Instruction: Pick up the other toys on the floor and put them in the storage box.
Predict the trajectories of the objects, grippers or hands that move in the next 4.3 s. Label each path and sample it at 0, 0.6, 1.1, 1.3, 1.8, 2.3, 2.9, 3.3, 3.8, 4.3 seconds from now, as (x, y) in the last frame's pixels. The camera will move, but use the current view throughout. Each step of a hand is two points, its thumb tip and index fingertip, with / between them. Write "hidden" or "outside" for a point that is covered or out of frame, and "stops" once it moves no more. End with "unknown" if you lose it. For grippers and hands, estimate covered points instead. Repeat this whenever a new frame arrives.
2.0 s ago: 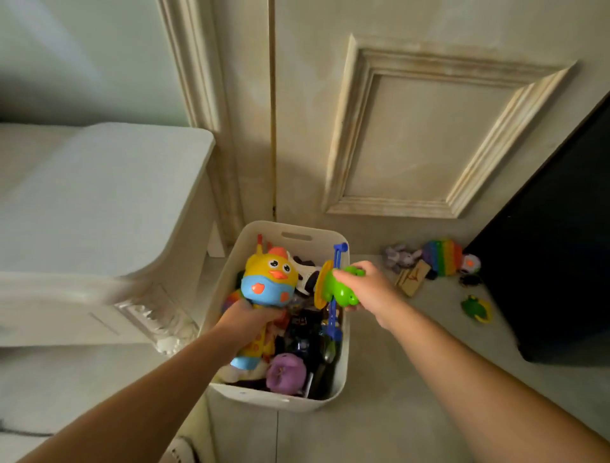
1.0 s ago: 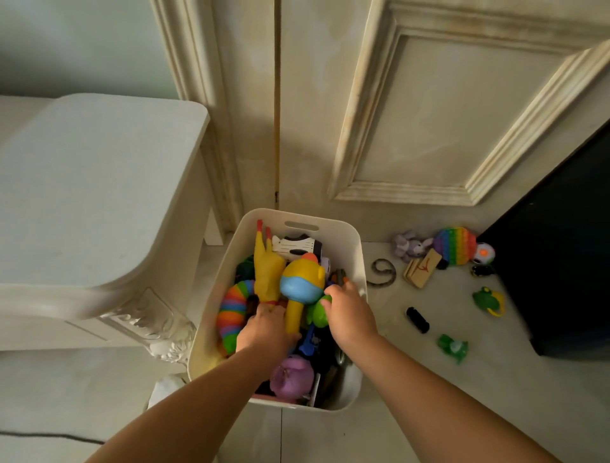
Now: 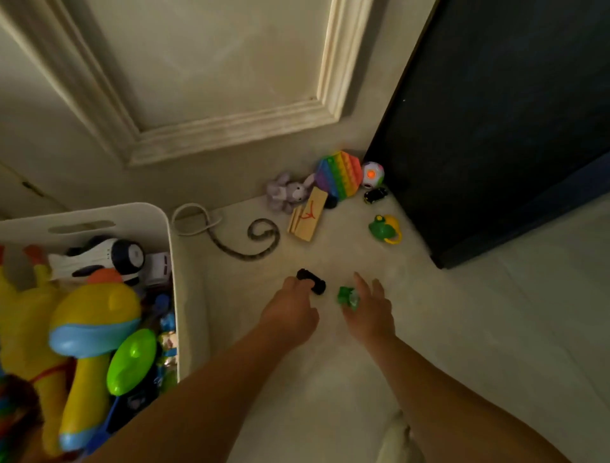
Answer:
small black toy car: (311, 281) (315, 295) (312, 293) (309, 285) (157, 268) outside outside hidden hidden hidden
small green toy: (348, 297) (378, 249) (363, 276) (341, 302) (253, 302) (134, 316) (68, 418) outside stops
green and yellow toy: (385, 229) (382, 227) (365, 245) (342, 272) (267, 248) (148, 257) (158, 256) stops
left hand: (313, 302)/(312, 274) (311, 295)/(308, 283) (315, 295)/(304, 286) (312, 288)/(298, 284) (154, 274)/(138, 248) outside outside outside outside (254, 272)/(266, 246)
right hand: (344, 300)/(357, 272) (368, 250)/(390, 220) (352, 266)/(362, 233) (334, 291)/(340, 262) (228, 273)/(258, 233) (92, 293)/(110, 236) outside/(18, 404) (1, 416)/(4, 375) (94, 338)/(65, 331) (308, 253)/(309, 237)

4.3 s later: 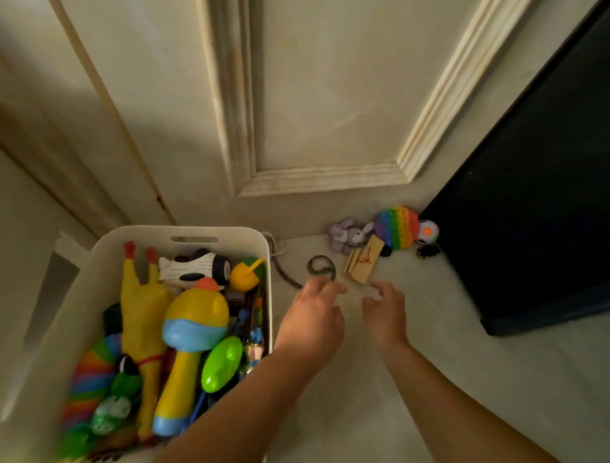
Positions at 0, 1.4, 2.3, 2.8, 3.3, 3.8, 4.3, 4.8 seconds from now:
wooden block toy: (364, 260) (310, 276) (314, 277) (302, 249) (235, 210) (97, 352) (103, 419) (78, 384)
grey and white rubber snake: (303, 270) (276, 255) (282, 254) (341, 253) (371, 213) (199, 377) (180, 399) (99, 439)
lilac plush rabbit: (349, 235) (349, 235) (345, 231) (331, 247) (302, 227) (148, 392) (177, 450) outside
left hand: (336, 305)/(347, 284) (320, 257)/(312, 264) (322, 257)/(317, 262) (318, 240)/(315, 237) (260, 208)/(278, 185) (136, 343)/(129, 342) (126, 399)/(104, 376) (108, 424)/(82, 363)
right hand: (371, 296)/(373, 281) (308, 273)/(315, 257) (327, 256)/(325, 242) (337, 250)/(335, 240) (349, 214)/(362, 188) (194, 353)/(193, 345) (196, 398)/(203, 386) (84, 427)/(121, 343)

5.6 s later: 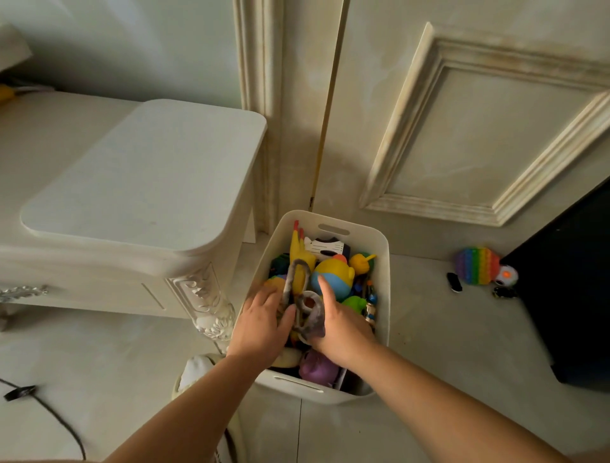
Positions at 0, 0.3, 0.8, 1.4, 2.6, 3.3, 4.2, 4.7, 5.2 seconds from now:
grey and white rubber snake: (300, 301) (299, 309) (305, 307) (305, 320) stops
lilac plush rabbit: (315, 320) (353, 352) (338, 338) (339, 330) stops
black and white toy car: (454, 282) (454, 282) (454, 282) (454, 282) (438, 284) (426, 282) (420, 261) (420, 260) (379, 223)
rainbow pop-it toy: (477, 265) (477, 265) (477, 265) (477, 265) (477, 265) (471, 263) (437, 282) (437, 283) (412, 253)
black toy car with gold markings: (504, 292) (504, 292) (504, 292) (504, 292) (504, 292) (504, 292) (503, 290) (483, 283) (447, 271)
left hand: (288, 304)/(283, 291) (297, 324)/(282, 329) (312, 335)/(316, 329) (392, 302)/(391, 285) (429, 293)/(432, 263) (426, 283)/(420, 281) (426, 270)/(427, 264) (428, 268)/(426, 264) (399, 239)/(396, 232)
right hand: (302, 336)/(319, 272) (337, 307)/(352, 278) (341, 320)/(335, 303) (409, 293)/(407, 281) (436, 287)/(433, 288) (466, 264)/(489, 252) (474, 292)/(488, 284) (464, 298)/(464, 298) (433, 232)/(417, 242)

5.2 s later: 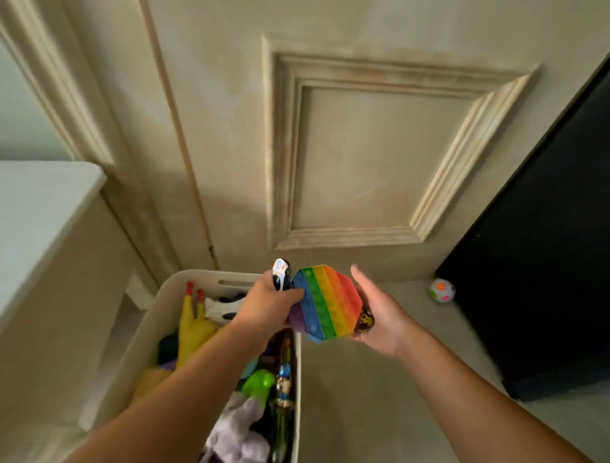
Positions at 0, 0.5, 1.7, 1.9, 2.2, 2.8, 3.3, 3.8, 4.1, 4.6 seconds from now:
black and white toy car: (281, 273) (183, 318) (308, 373) stops
rainbow pop-it toy: (325, 303) (256, 328) (252, 309) stops
black toy car with gold markings: (364, 321) hidden hidden hidden (280, 348) hidden hidden hidden hidden hidden
white ball with colored dots: (441, 290) (441, 290) (441, 290) (441, 290) (441, 290) (437, 281) (416, 305) (343, 292) (253, 272) (205, 309)
white storage box: (205, 372) (205, 372) (205, 372) (205, 372) (205, 372) (205, 372) (205, 372) (205, 372) (205, 372) (237, 376)
left hand: (301, 293)/(297, 285) (193, 344)/(185, 342) (200, 362)/(199, 372) (267, 318)/(272, 317) (371, 311)/(383, 302) (385, 324)/(385, 308) (388, 326)/(383, 303) (355, 311)/(351, 268) (259, 307)/(257, 255) (212, 349)/(204, 289)
right hand: (342, 275)/(327, 289) (264, 298)/(260, 307) (287, 310)/(274, 306) (326, 297)/(312, 289) (412, 311)/(408, 299) (419, 294)/(427, 277) (400, 307)/(409, 294) (341, 272)/(334, 277) (314, 330)/(288, 322) (319, 388)/(310, 370)

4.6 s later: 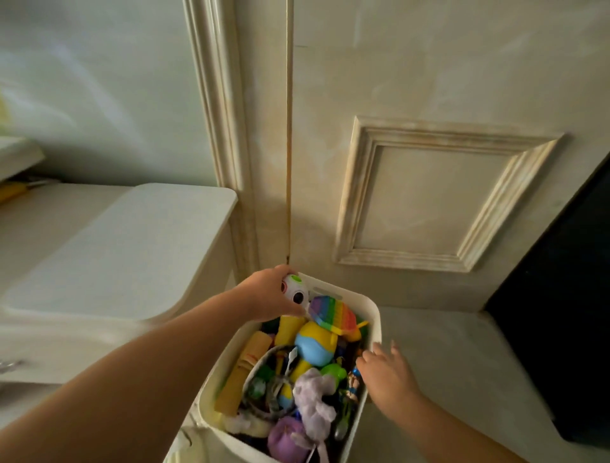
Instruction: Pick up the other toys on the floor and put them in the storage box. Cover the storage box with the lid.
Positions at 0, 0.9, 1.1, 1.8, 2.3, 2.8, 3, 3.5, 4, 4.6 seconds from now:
white ball with colored dots: (295, 290) (316, 359) (317, 361) (301, 357) (301, 357) (301, 357) (301, 357) (301, 357) hidden hidden
white storage box: (291, 372) (375, 386) (376, 386) (370, 386) stops
white box lid: (129, 248) (129, 248) (129, 248) (129, 248) (129, 248) (129, 248) (129, 248) (147, 242) (277, 264) (365, 343)
left hand: (304, 311)/(297, 275) (326, 378)/(311, 336) (329, 374)/(320, 339) (354, 393)/(354, 361) (365, 385)/(369, 350) (314, 329)/(310, 323) (230, 294)/(231, 312) (169, 288)/(195, 292) (300, 371)/(308, 353) (294, 450)/(302, 441)
right hand: (370, 368)/(363, 356) (364, 459)/(393, 433) outside/(396, 454) (374, 396)/(391, 352) (378, 394)/(397, 358) (385, 347)/(388, 334) (352, 337)/(358, 330) (310, 344)/(317, 332) (394, 304)/(387, 311) (467, 381)/(471, 386)

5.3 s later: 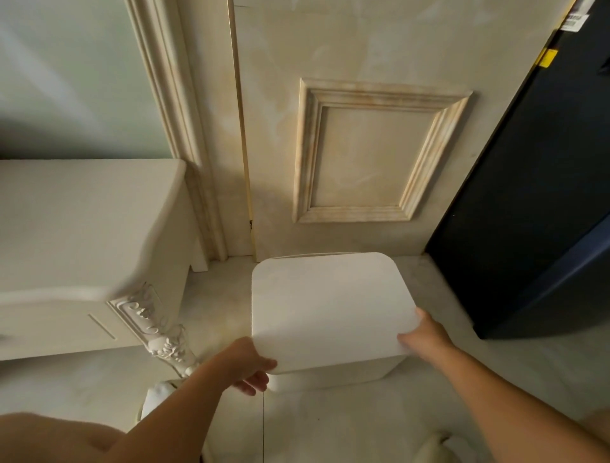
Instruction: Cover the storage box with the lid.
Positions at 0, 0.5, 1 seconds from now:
white box lid: (332, 310) (331, 307) (325, 290)
left hand: (276, 364)/(266, 365) (288, 359)/(260, 310) (299, 329)/(279, 284)
right hand: (396, 335)/(411, 315) (379, 348)/(401, 306) (371, 312)/(376, 285)

